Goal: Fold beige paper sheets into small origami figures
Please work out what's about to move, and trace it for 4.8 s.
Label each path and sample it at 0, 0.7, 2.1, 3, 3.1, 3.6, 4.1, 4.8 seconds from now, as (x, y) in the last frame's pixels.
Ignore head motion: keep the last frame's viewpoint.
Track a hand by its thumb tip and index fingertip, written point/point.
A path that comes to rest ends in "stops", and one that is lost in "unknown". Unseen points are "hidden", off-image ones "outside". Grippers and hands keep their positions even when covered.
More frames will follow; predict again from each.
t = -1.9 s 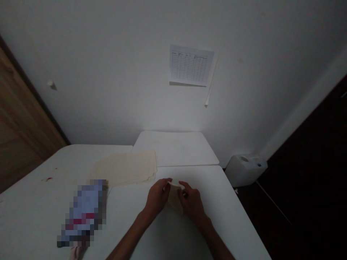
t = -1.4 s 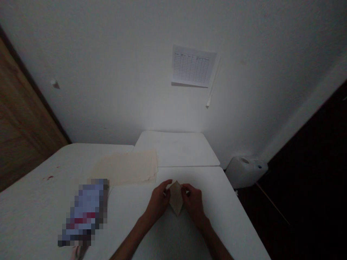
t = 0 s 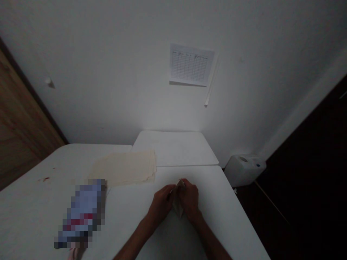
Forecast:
left hand: (174, 193)/(179, 188) (172, 193)/(178, 188) (163, 201)/(173, 197) (170, 211)/(176, 207) (171, 212)/(176, 207) (172, 215)/(176, 208) (170, 218)/(177, 209) (171, 190)/(172, 190)
right hand: (181, 185)/(179, 183) (181, 185)/(179, 183) (180, 194)/(177, 193) (178, 199)/(175, 198) (178, 198)/(175, 197) (180, 196)/(177, 191) (179, 188)/(178, 182) (184, 188)/(187, 187)

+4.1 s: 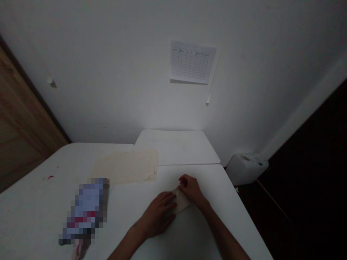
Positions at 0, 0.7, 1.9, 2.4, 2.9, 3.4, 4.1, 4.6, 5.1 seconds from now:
small folded beige paper: (180, 199) (178, 201) (176, 203) (177, 206) (176, 202) stops
left hand: (172, 216)/(178, 208) (173, 189)/(173, 189) (170, 190)/(173, 191) (171, 191)/(171, 195) (170, 191)/(172, 187) (171, 203)/(177, 196) stops
right hand: (181, 187)/(179, 181) (185, 186)/(188, 185) (180, 190)/(180, 190) (181, 191)/(180, 192) (179, 189)/(179, 189) (184, 191)/(182, 191) (187, 191)/(185, 190) (184, 191)/(182, 191) (185, 197)/(183, 191)

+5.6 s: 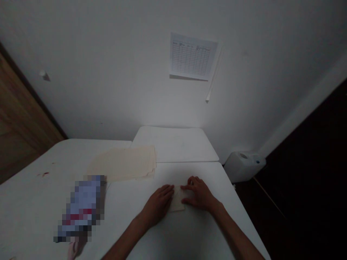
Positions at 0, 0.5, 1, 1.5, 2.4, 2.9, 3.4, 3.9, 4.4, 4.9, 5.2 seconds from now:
left hand: (170, 199)/(177, 192) (165, 200)/(173, 194) (170, 207)/(179, 197) (170, 216)/(176, 197) (170, 203)/(174, 200) (170, 203)/(177, 190) (171, 202)/(176, 194) (170, 202)/(177, 194) (164, 209)/(169, 197) (161, 217)/(169, 202) (163, 213)/(167, 203)
right hand: (183, 203)/(181, 188) (184, 212)/(182, 188) (184, 212)/(181, 187) (186, 202)/(183, 188) (178, 196)/(173, 194) (179, 198)/(175, 183) (190, 204)/(185, 197) (180, 190)/(177, 184) (181, 191)/(177, 183) (181, 191)/(177, 183) (179, 193)/(176, 183)

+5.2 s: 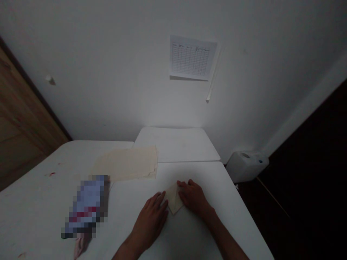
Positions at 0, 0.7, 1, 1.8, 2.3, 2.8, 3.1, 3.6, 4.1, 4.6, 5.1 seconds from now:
small folded beige paper: (173, 199) (175, 195) (176, 194) (175, 199) (176, 198) (176, 204) (175, 205) (176, 205) (173, 205) stops
left hand: (165, 212)/(169, 202) (173, 215)/(178, 208) (172, 210)/(177, 207) (165, 209)/(170, 200) (164, 206)/(169, 206) (166, 198)/(166, 201) (166, 197)/(166, 200) (165, 197)/(165, 200) (164, 197)/(165, 201) (157, 215)/(173, 205) (156, 218)/(167, 206)
right hand: (181, 192)/(178, 183) (182, 193)/(178, 185) (188, 201)/(183, 200) (187, 205)/(182, 207) (189, 206)/(185, 205) (190, 200)/(188, 197) (188, 198)/(187, 193) (188, 198)/(186, 197) (180, 204)/(173, 198) stops

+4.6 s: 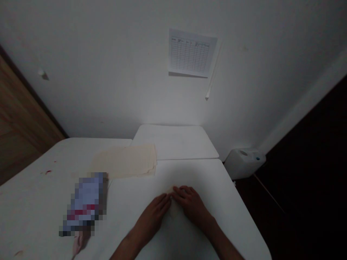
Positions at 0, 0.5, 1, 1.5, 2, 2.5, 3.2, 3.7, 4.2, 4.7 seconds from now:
left hand: (156, 212)/(172, 202) (155, 215)/(166, 203) (154, 210)/(160, 201) (155, 210)/(160, 203) (156, 215)/(170, 200) (157, 214)/(171, 201) (164, 200)/(174, 194) (166, 198)/(175, 194) (164, 200)/(174, 194) (170, 195)/(173, 197)
right hand: (179, 201)/(171, 195) (180, 200)/(171, 195) (180, 200)/(171, 195) (180, 200)/(171, 195) (179, 200)/(172, 195) (178, 203)/(171, 200) (179, 202)/(174, 199) (182, 201)/(174, 199) (197, 203)/(187, 198) (186, 198)/(182, 195)

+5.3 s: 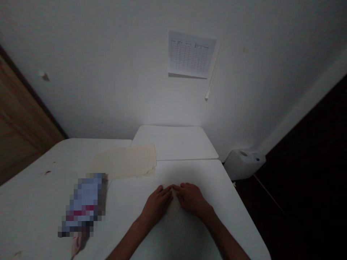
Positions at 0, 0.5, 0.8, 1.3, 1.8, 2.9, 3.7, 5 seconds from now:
left hand: (170, 197)/(173, 197) (169, 197)/(173, 194) (167, 198)/(172, 193) (167, 198)/(171, 191) (164, 199)/(171, 188) (160, 213)/(170, 199) (153, 214)/(159, 203) (170, 197)/(174, 189)
right hand: (179, 194)/(172, 186) (179, 195)/(170, 188) (179, 196)/(171, 187) (177, 197)/(173, 184) (174, 198)/(172, 185) (174, 199)/(173, 184) (174, 198)/(174, 184) (188, 193)/(187, 188)

